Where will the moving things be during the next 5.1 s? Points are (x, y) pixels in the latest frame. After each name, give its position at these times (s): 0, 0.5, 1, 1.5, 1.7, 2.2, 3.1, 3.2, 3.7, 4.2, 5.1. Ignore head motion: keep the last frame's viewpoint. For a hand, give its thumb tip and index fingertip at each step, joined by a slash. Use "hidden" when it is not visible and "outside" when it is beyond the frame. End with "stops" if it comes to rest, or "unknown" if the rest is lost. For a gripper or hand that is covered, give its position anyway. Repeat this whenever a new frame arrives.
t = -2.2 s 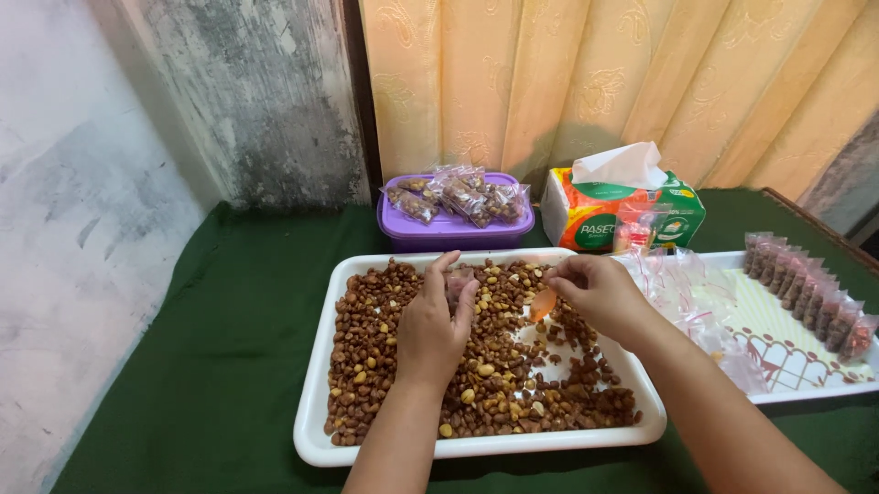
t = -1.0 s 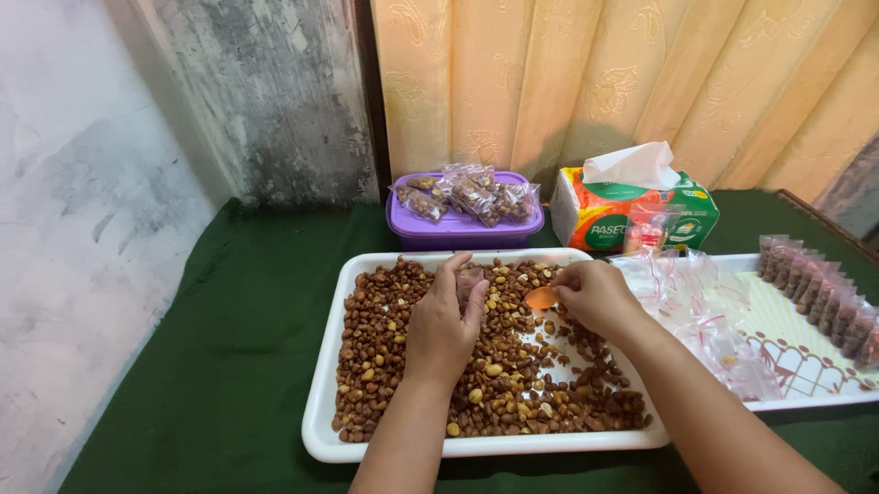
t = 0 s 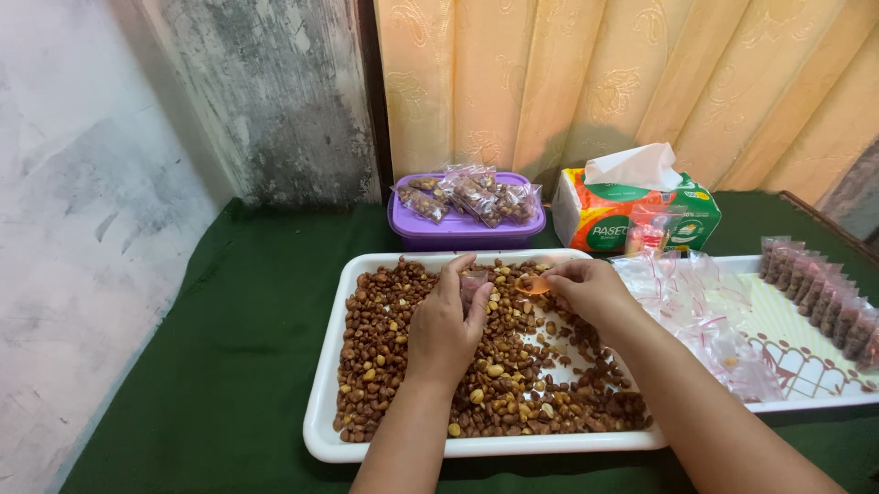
small orange plastic spoon: (536, 285) (544, 290) (531, 256) (512, 319) (497, 329) (530, 303) (526, 300) (529, 292) (524, 266) (505, 316) (525, 296)
small clear plastic bag of peanuts: (472, 285) (484, 292) (477, 285) (447, 279) (452, 281) (475, 284) (467, 285) (475, 289) (479, 283) (434, 276) (447, 280)
left hand: (489, 286)/(473, 254) (502, 297)/(482, 259) (494, 289)/(476, 259) (457, 272)/(444, 244) (470, 275)/(447, 244) (496, 291)/(469, 255) (480, 294)/(462, 257) (492, 295)/(472, 257) (496, 289)/(477, 253) (448, 272)/(433, 245) (463, 276)/(449, 248)
right hand: (549, 281)/(544, 279) (554, 286)/(547, 287) (547, 245)/(541, 241) (523, 303)/(520, 310) (501, 320)/(496, 324) (544, 290)/(538, 294) (541, 291)/(535, 290) (545, 285)/(538, 284) (539, 250)/(536, 250) (518, 298)/(513, 302) (538, 286)/(532, 283)

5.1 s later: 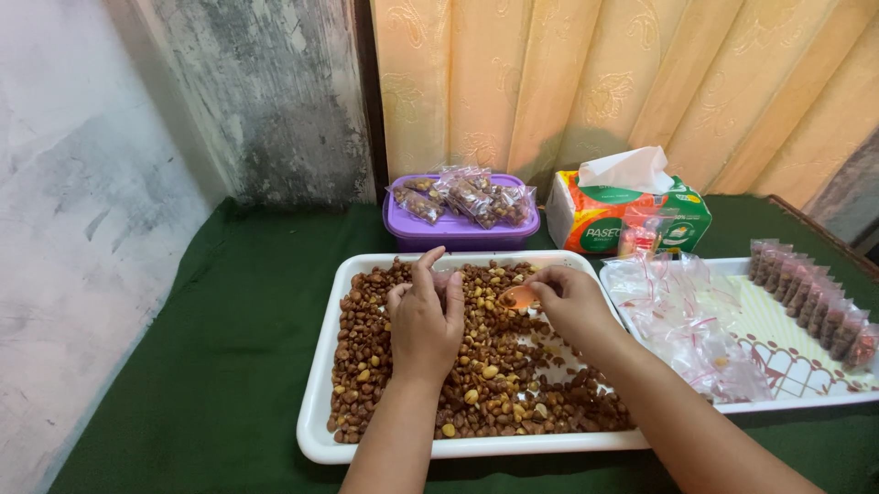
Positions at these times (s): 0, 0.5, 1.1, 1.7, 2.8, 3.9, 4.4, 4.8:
small orange plastic spoon: (519, 296) (541, 310) (543, 311) (542, 313) (550, 292) (554, 297) (549, 302) (541, 297)
small clear plastic bag of peanuts: (442, 280) (499, 290) hidden hidden (512, 300) (480, 279) (474, 279) (482, 282)
left hand: (458, 276)/(444, 249) (506, 301)/(505, 275) (512, 311)/(530, 303) (528, 319)/(524, 312) (525, 305)/(503, 255) (498, 287)/(468, 241) (484, 282)/(459, 239) (501, 295)/(483, 285)
right hand: (532, 286)/(526, 284) (555, 297)/(545, 295) (562, 298)/(551, 298) (559, 299)/(548, 298) (574, 282)/(561, 279) (570, 279)/(566, 284) (566, 288)/(558, 287) (559, 291)/(550, 285)

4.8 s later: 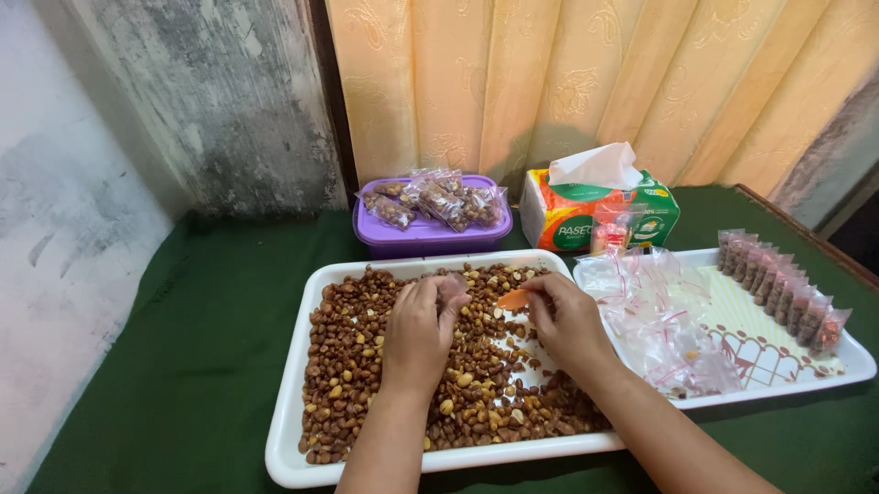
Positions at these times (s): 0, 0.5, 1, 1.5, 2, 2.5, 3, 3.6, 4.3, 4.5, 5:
small orange plastic spoon: (512, 299) (509, 302) (501, 304) (500, 305) (467, 353) (508, 300) (493, 302) (505, 304) stops
small clear plastic bag of peanuts: (450, 288) (448, 288) (447, 288) (446, 287) (445, 289) (448, 284) (455, 298) (464, 311) (463, 319) (455, 311) (441, 293)
left hand: (470, 301)/(452, 292) (468, 291)/(456, 285) (465, 288)/(453, 283) (465, 289)/(452, 283) (464, 289)/(446, 293) (458, 285)/(447, 300) (465, 292)/(457, 303) (470, 306)/(469, 310) (474, 314)/(465, 316) (471, 305)/(456, 316) (453, 285)/(451, 298)
right hand: (530, 293)/(521, 287) (527, 297)/(518, 290) (518, 303)/(513, 297) (519, 303)/(512, 297) (479, 340)/(469, 342) (523, 302)/(524, 297) (508, 295)/(504, 287) (515, 294)/(514, 292) stops

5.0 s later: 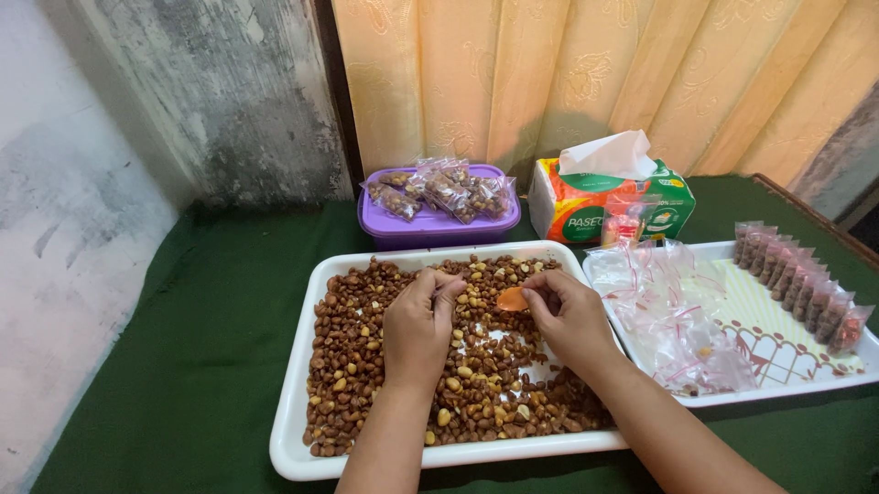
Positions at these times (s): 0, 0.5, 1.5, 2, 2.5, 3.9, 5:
small orange plastic spoon: (512, 299) (512, 299) (512, 299) (512, 299) (513, 293) (478, 302) (451, 336)
small clear plastic bag of peanuts: (446, 287) (452, 292) (451, 291) (455, 292) (445, 282) (408, 281) (370, 276)
left hand: (459, 278)/(457, 292) (477, 290)/(460, 292) (453, 277)/(449, 310) (488, 296)/(459, 294) (469, 283)/(452, 276) (431, 281)/(409, 270) (383, 271)/(367, 263)
right hand: (526, 290)/(523, 288) (525, 290)/(522, 287) (526, 291)/(521, 287) (526, 291)/(523, 288) (532, 285)/(525, 282) (493, 288)/(486, 284) (463, 322)/(459, 323)

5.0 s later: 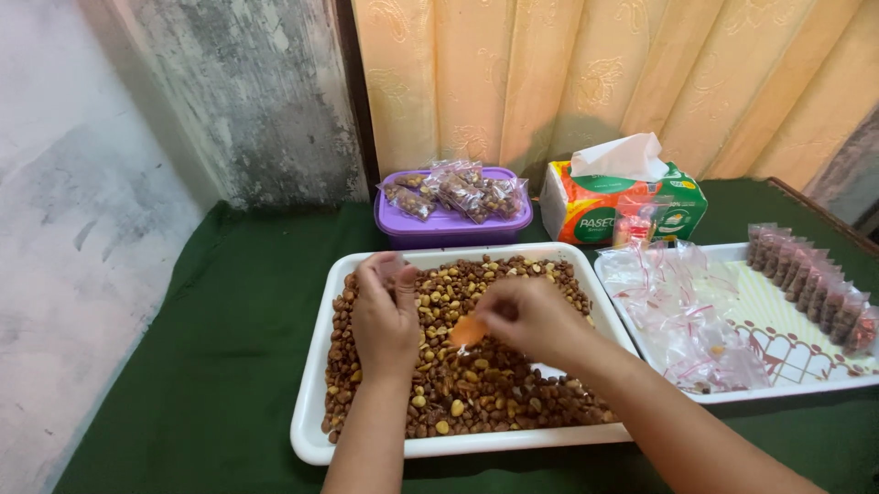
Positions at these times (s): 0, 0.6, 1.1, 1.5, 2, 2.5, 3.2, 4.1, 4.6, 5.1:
small orange plastic spoon: (467, 331) (497, 329) (545, 285) (539, 293) (522, 290) (516, 270) (541, 273) (558, 277) (545, 281) (536, 275)
small clear plastic bag of peanuts: (390, 270) (396, 271) (424, 279) (467, 288) (478, 294) (481, 296) (470, 292) stops
left hand: (403, 265)/(387, 259) (413, 266)/(398, 259) (442, 276)/(425, 267) (488, 298)/(466, 285) (498, 304)/(479, 290) (505, 310)/(478, 285) (495, 301)/(474, 281) stops
right hand: (479, 317)/(475, 318) (511, 318)/(514, 324) (557, 286)/(563, 280) (552, 286)/(552, 284) (531, 281)/(531, 279) (536, 261)/(527, 259) (558, 266)/(555, 262) (572, 265)/(571, 263) (556, 271)/(555, 271) (548, 271)/(547, 273)

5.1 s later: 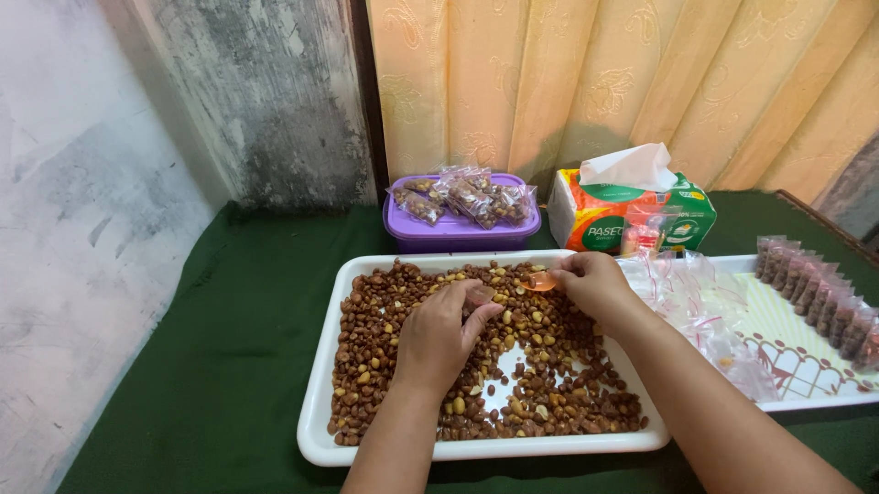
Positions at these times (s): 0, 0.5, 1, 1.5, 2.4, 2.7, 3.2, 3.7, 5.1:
small orange plastic spoon: (543, 281) (500, 274) (522, 269) (533, 331) (503, 267) (513, 256) (538, 334) stops
small clear plastic bag of peanuts: (478, 298) (478, 297) (468, 294) (461, 294) (468, 299) (469, 297) (524, 292) (523, 311) (522, 320)
left hand: (498, 302)/(479, 284) (503, 305)/(480, 285) (495, 300)/(475, 284) (483, 295)/(467, 282) (499, 304)/(479, 294) (500, 306)/(477, 293) (557, 311)/(526, 300) (556, 334)/(529, 290) (533, 316)/(538, 304)
right hand: (555, 277)/(553, 280) (515, 257)/(511, 257) (542, 257)/(537, 256) (540, 311)/(541, 317) (520, 250)/(516, 247) (528, 242)/(526, 241) (557, 265)/(535, 286) (543, 304)/(538, 300) (540, 324)/(539, 312)

